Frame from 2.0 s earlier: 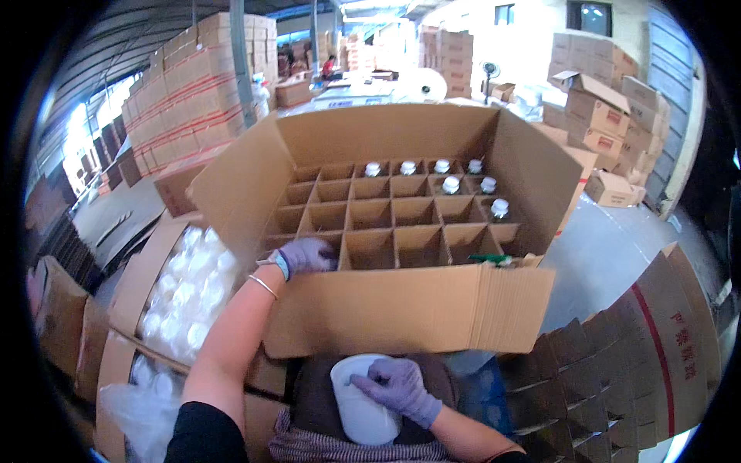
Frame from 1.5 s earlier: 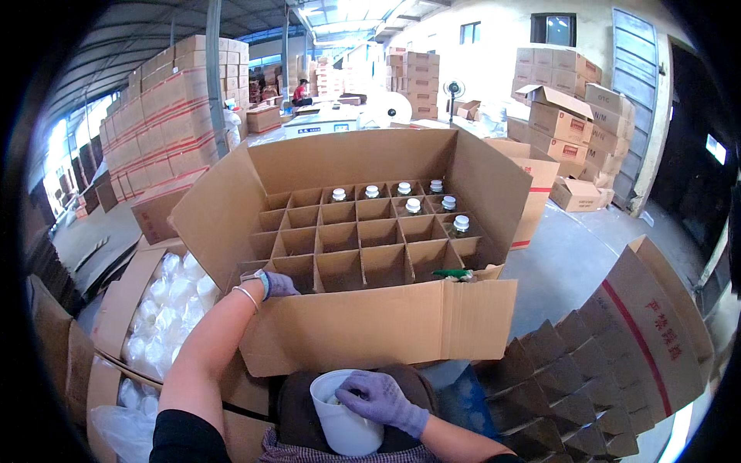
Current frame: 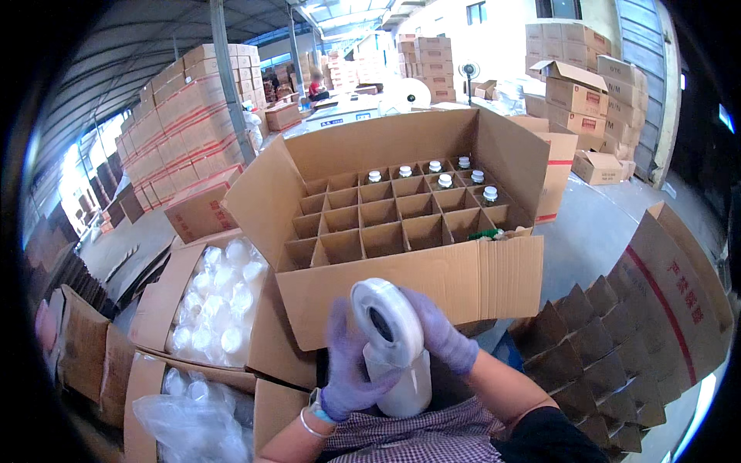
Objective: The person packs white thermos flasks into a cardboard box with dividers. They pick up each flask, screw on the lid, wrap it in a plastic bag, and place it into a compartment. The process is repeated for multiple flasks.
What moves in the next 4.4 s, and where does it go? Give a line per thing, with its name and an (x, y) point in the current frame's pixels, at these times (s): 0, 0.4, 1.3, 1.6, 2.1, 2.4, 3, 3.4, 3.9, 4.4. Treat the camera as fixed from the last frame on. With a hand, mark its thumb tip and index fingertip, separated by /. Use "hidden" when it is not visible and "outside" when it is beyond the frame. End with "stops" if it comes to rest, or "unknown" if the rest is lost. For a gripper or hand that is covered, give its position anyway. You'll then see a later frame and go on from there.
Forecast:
white thermos flask with handle: (402, 384) (402, 384) (402, 384) (395, 369) (397, 370) (401, 375) (386, 415) (411, 385) (401, 393) (408, 420)
round white flask base with black center: (387, 322) (365, 333) (389, 340) (392, 329) (392, 337) (397, 342) (392, 407) (417, 353) (406, 361) (426, 407)
green-handled pronged tool: (487, 235) (487, 235) (487, 235) (487, 235) (487, 235) (487, 235) (487, 235) (487, 235) (467, 202) (416, 365)
left hand: (383, 346)/(352, 306) (386, 360)/(364, 317) (380, 350)/(382, 338) (375, 326)/(379, 327) (368, 355)/(384, 355) (387, 361)/(394, 339) (409, 383)/(410, 361) (396, 399)/(381, 368) (375, 388)/(386, 371) (394, 391)/(421, 375)
right hand: (385, 321)/(378, 299) (383, 319)/(380, 293) (411, 344)/(403, 334) (410, 327)/(403, 325) (419, 345)/(406, 345) (422, 323)/(403, 336) (393, 445)/(351, 433) (401, 323)/(393, 301) (463, 219)/(465, 209) (453, 403)/(448, 405)

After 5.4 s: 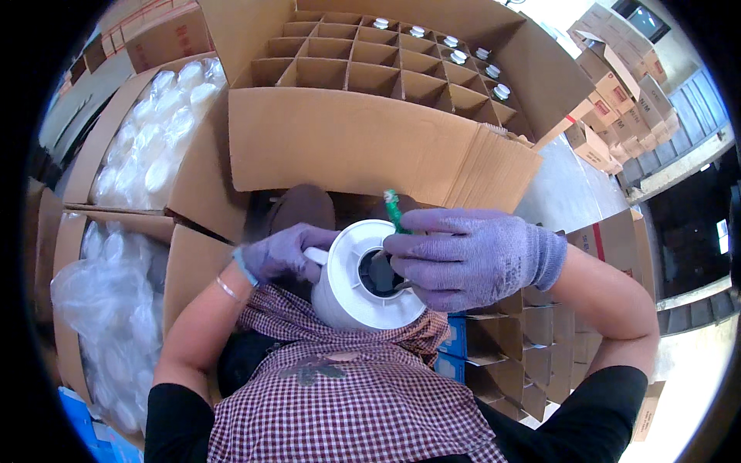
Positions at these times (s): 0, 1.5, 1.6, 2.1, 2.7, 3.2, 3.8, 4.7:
white thermos flask with handle: (357, 289) (347, 247) (347, 247) (347, 247) (347, 247) (347, 247) (512, 186) hidden
round white flask base with black center: (379, 274) (355, 202) (355, 202) (355, 202) (355, 202) (355, 202) hidden hidden
green-handled pronged tool: (396, 215) (496, 128) stops
clear plastic bag: (104, 295) (89, 300) (82, 311) (289, 46) (341, 100) (363, 229) (546, 188) hidden
left hand: (321, 281)/(354, 246) (138, 332)/(130, 347) (91, 328)/(95, 325) (183, 10)/outside (278, 125)/(289, 112) (300, 289)/(294, 273) (457, 268)/(473, 252) (95, 234)/(93, 232)
right hand: (433, 279)/(430, 281) (495, 162)/(493, 148) (484, 151)/(478, 137) (329, 107)/(351, 70) (379, 167)/(385, 157) (380, 308)/(380, 294) (487, 248)/(540, 246) (566, 244)/(575, 244)

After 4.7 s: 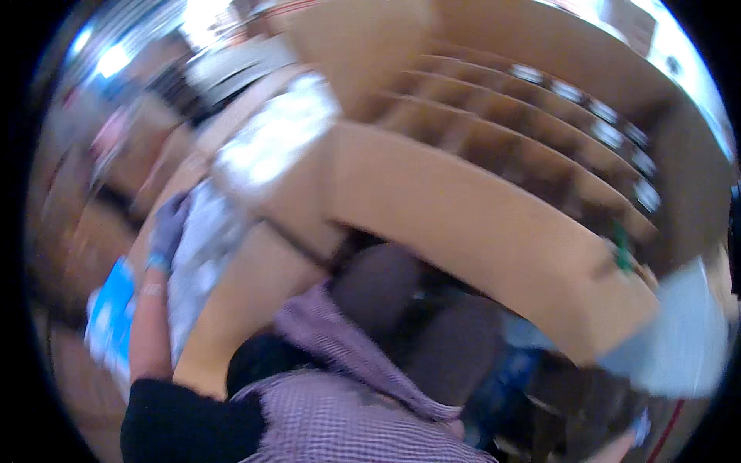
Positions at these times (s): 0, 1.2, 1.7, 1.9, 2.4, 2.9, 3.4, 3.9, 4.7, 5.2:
white thermos flask with handle: hidden (240, 295) (328, 212) (322, 186) (293, 223) (390, 272) (405, 296) (475, 268) (378, 383) (371, 330)
white cup-shaped flask lid: hidden (345, 310) (438, 191) (536, 135) stops
round white flask base with black center: hidden hidden hidden hidden (262, 198) (326, 156) (414, 114) stops
glass flask liner with white stopper: (527, 74) (527, 74) (527, 74) (527, 74) (527, 74) (527, 74) (527, 74) (510, 66) (310, 327) (306, 342)
left hand: (190, 200)/(193, 197) (276, 314)/(255, 249) (264, 202)/(296, 197) (249, 201)/(275, 189) (245, 209)/(279, 197) (302, 156)/(330, 146) (499, 71)/(478, 59) (518, 73)/(503, 53) (325, 357)/(351, 278) (337, 303)/(348, 268)
right hand: (648, 398)/(657, 400) (351, 318)/(387, 277) (434, 233)/(462, 142) (521, 130)/(547, 96) (370, 292)/(370, 215) (454, 328)/(484, 304) (420, 349)/(462, 310) (450, 324)/(491, 290) (509, 348)/(522, 323) (481, 333)/(491, 318)

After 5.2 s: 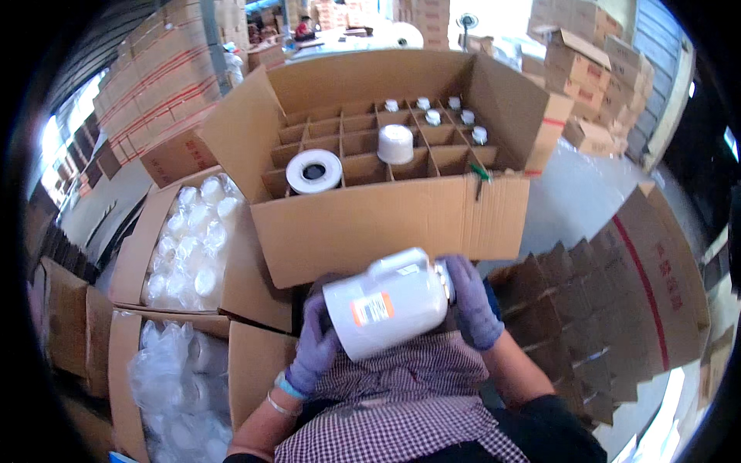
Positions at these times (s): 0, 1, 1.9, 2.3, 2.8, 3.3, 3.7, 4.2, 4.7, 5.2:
white thermos flask with handle: (386, 307) (336, 354) (309, 312) (281, 269) (351, 300) (379, 317) (385, 332) (385, 332) (385, 332) (381, 318)
white cup-shaped flask lid: (396, 144) (396, 144) (400, 146) (354, 251) hidden hidden hidden hidden hidden hidden
round white flask base with black center: (314, 171) (314, 171) (314, 171) (314, 171) (314, 171) (320, 165) (338, 172) (354, 269) (382, 258) (378, 276)
glass flask liner with white stopper: (354, 341) (374, 352) (349, 312) (348, 302) (346, 282) (378, 311) (381, 316) (381, 316) hidden hidden
left hand: (341, 325)/(331, 298) (307, 332)/(322, 309) (260, 323)/(276, 306) (235, 303)/(244, 285) (343, 335)/(345, 312) (341, 185)/(315, 156) (315, 177)/(333, 179) (377, 287)/(354, 232) (405, 315)/(401, 270) (375, 278)/(373, 272)
right hand: (444, 277)/(443, 265) (365, 385)/(365, 317) (395, 149)/(383, 127) (369, 274)/(338, 245) (399, 284)/(402, 253) (390, 310)/(381, 285) (382, 241)/(394, 197) (369, 264)/(371, 235) (383, 277)/(371, 246) (393, 270)/(382, 267)

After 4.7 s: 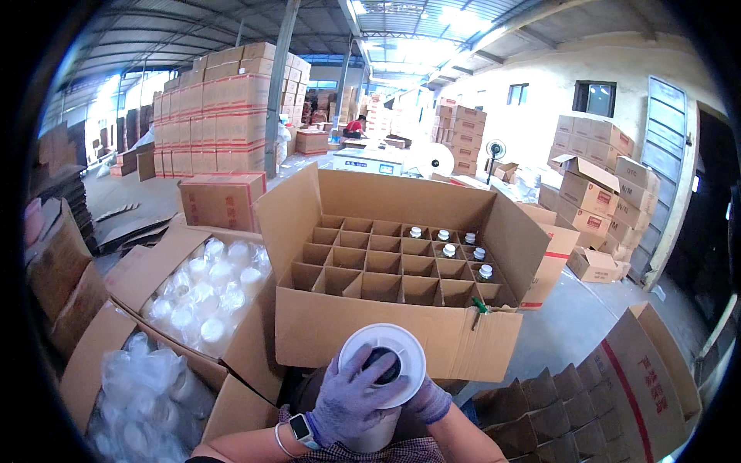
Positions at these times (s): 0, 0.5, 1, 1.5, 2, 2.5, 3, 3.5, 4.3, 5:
green-handled pronged tool: (479, 307) (479, 307) (479, 307) (479, 307) (479, 307) (479, 307) (479, 307) (479, 307) (417, 392) (421, 379)
white thermos flask with handle: (373, 431) (366, 413) (363, 402) (363, 402) (361, 416) (389, 422) (385, 429) (366, 413) (372, 437) (387, 433)
round white flask base with black center: (382, 363) (371, 379) (367, 371) (364, 373) (364, 381) (405, 391) (404, 398) (375, 384) (385, 416) (410, 407)
left hand: (391, 412)/(395, 376) (367, 380)/(367, 375) (359, 367)/(360, 369) (382, 390)/(382, 373) (348, 387)/(349, 373) (376, 437)/(366, 407) (367, 444)/(364, 403) (344, 426)/(345, 398) (337, 420)/(360, 407) outside/(362, 423)
right hand: (376, 380)/(371, 353) (384, 377)/(375, 373) (379, 371)/(372, 371) (380, 368)/(363, 366) (381, 410)/(364, 389) (380, 396)/(383, 376) (362, 399)/(352, 372) (390, 331)/(398, 322) (422, 405)/(410, 400) (415, 383)/(421, 383)

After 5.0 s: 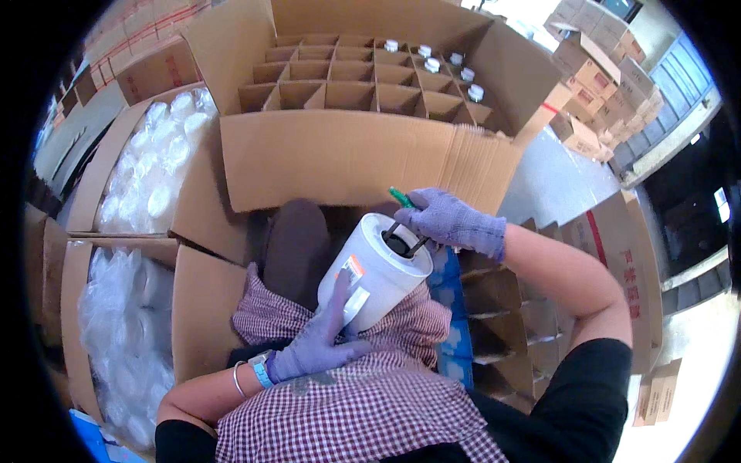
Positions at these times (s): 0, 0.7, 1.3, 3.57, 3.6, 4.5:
green-handled pronged tool: (408, 208) (444, 159) (468, 126) stops
white thermos flask with handle: (370, 281) (334, 250) (334, 250) (334, 250) (334, 250) (529, 233)
round white flask base with black center: (396, 244) (347, 199) (347, 199) hidden hidden hidden
clear plastic bag: (113, 289) (101, 301) hidden (352, 162) (358, 180) (604, 271)
left hand: (365, 343)/(339, 269) (126, 336)/(92, 321) (186, 321)/(184, 305) (297, 241)/(282, 229) (297, 254)/(278, 240) (469, 299)/(473, 286)
right hand: (401, 213)/(407, 214) (474, 113)/(483, 98) (404, 163)/(399, 143) (370, 253)/(373, 239) (369, 271)/(370, 256) (524, 284)/(551, 282)

